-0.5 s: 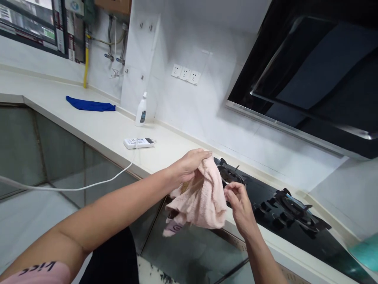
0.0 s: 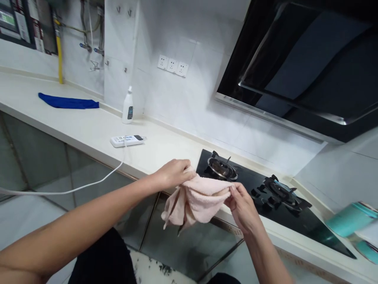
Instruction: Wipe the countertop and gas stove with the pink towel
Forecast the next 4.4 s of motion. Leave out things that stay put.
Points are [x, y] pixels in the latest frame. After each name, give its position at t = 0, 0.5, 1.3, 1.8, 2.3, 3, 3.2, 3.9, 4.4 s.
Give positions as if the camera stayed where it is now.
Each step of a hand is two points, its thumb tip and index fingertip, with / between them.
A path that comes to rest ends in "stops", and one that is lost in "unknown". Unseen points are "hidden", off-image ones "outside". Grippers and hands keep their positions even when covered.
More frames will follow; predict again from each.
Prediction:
pink towel: [197, 200] [209, 206] [196, 210] [193, 221] [199, 212] [198, 159] [197, 159] [190, 174] [208, 179]
left hand: [196, 174]/[185, 176] [191, 169]/[184, 177] [193, 160]/[183, 165] [180, 169]/[175, 171] [167, 176]/[161, 179] [185, 116]/[183, 118] [179, 131]/[177, 133] [164, 159]/[164, 157] [160, 156]/[162, 158]
right hand: [230, 185]/[228, 191] [223, 173]/[227, 178] [229, 213]/[240, 216] [242, 220]/[238, 217] [250, 207]/[248, 211] [236, 135]/[236, 137] [231, 151]/[231, 154] [211, 176]/[215, 177] [228, 164]/[231, 166]

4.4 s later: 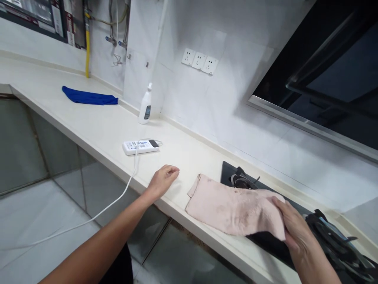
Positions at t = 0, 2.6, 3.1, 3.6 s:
pink towel: [236, 209] [227, 165] [218, 168] [214, 187]
left hand: [179, 173]/[180, 174] [237, 168]/[239, 167] [232, 171]/[234, 169] [233, 191]/[233, 185]

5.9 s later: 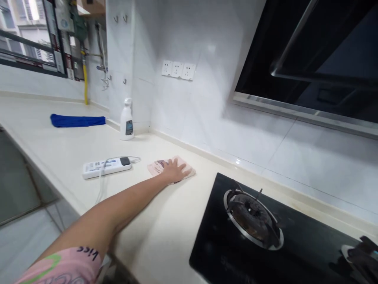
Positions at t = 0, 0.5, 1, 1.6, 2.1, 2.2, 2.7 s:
pink towel: [171, 170] [204, 167] [191, 194] [162, 254] [105, 196] [105, 197] [156, 266]
left hand: [191, 172]/[186, 165] [221, 170]/[217, 165] [210, 201]/[209, 190] outside/[193, 251] [132, 199]/[137, 187] [134, 198]/[136, 185] outside/[191, 263]

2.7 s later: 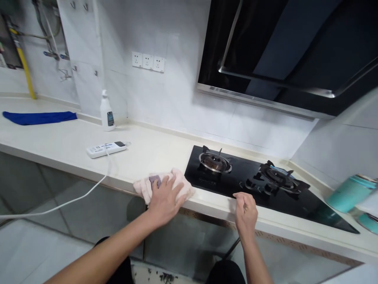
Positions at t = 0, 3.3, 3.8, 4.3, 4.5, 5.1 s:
pink towel: [163, 189] [247, 163] [233, 156] [236, 161] [243, 167] [237, 173]
right hand: [238, 195]/[232, 198] [245, 166]/[250, 164] [232, 156]/[235, 153] [237, 166]/[235, 160] [240, 169]/[238, 165] [233, 174]/[234, 171]

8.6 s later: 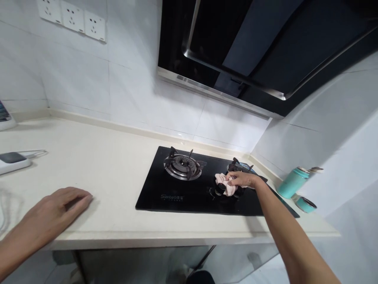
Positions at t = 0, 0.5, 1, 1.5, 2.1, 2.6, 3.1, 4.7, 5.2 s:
pink towel: [227, 183] [230, 178] [255, 199] [199, 207] [169, 225] outside [179, 214] [156, 147] [143, 162]
left hand: [90, 198]/[89, 201] [88, 197]/[86, 200] [88, 195]/[86, 199] [93, 197]/[93, 198] [90, 197]/[89, 195] [93, 196]/[94, 196] [88, 202]/[93, 200] [171, 149]/[167, 145] [157, 164]/[153, 158]
right hand: [228, 184]/[227, 182] [230, 178]/[229, 174] [255, 189]/[256, 192] [196, 216]/[202, 207] [174, 234]/[172, 220] [308, 266]/[309, 270] [196, 192]/[188, 185] unknown

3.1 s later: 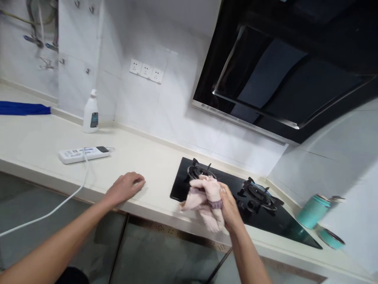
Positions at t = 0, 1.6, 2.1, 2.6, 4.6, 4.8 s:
pink towel: [204, 203] [181, 156] [172, 165] [162, 198] [124, 226] [155, 242]
left hand: [144, 181]/[144, 183] [193, 159]/[189, 156] [183, 168]/[180, 163] [173, 205]/[172, 195] [138, 220]/[127, 209] [169, 232]/[157, 220]

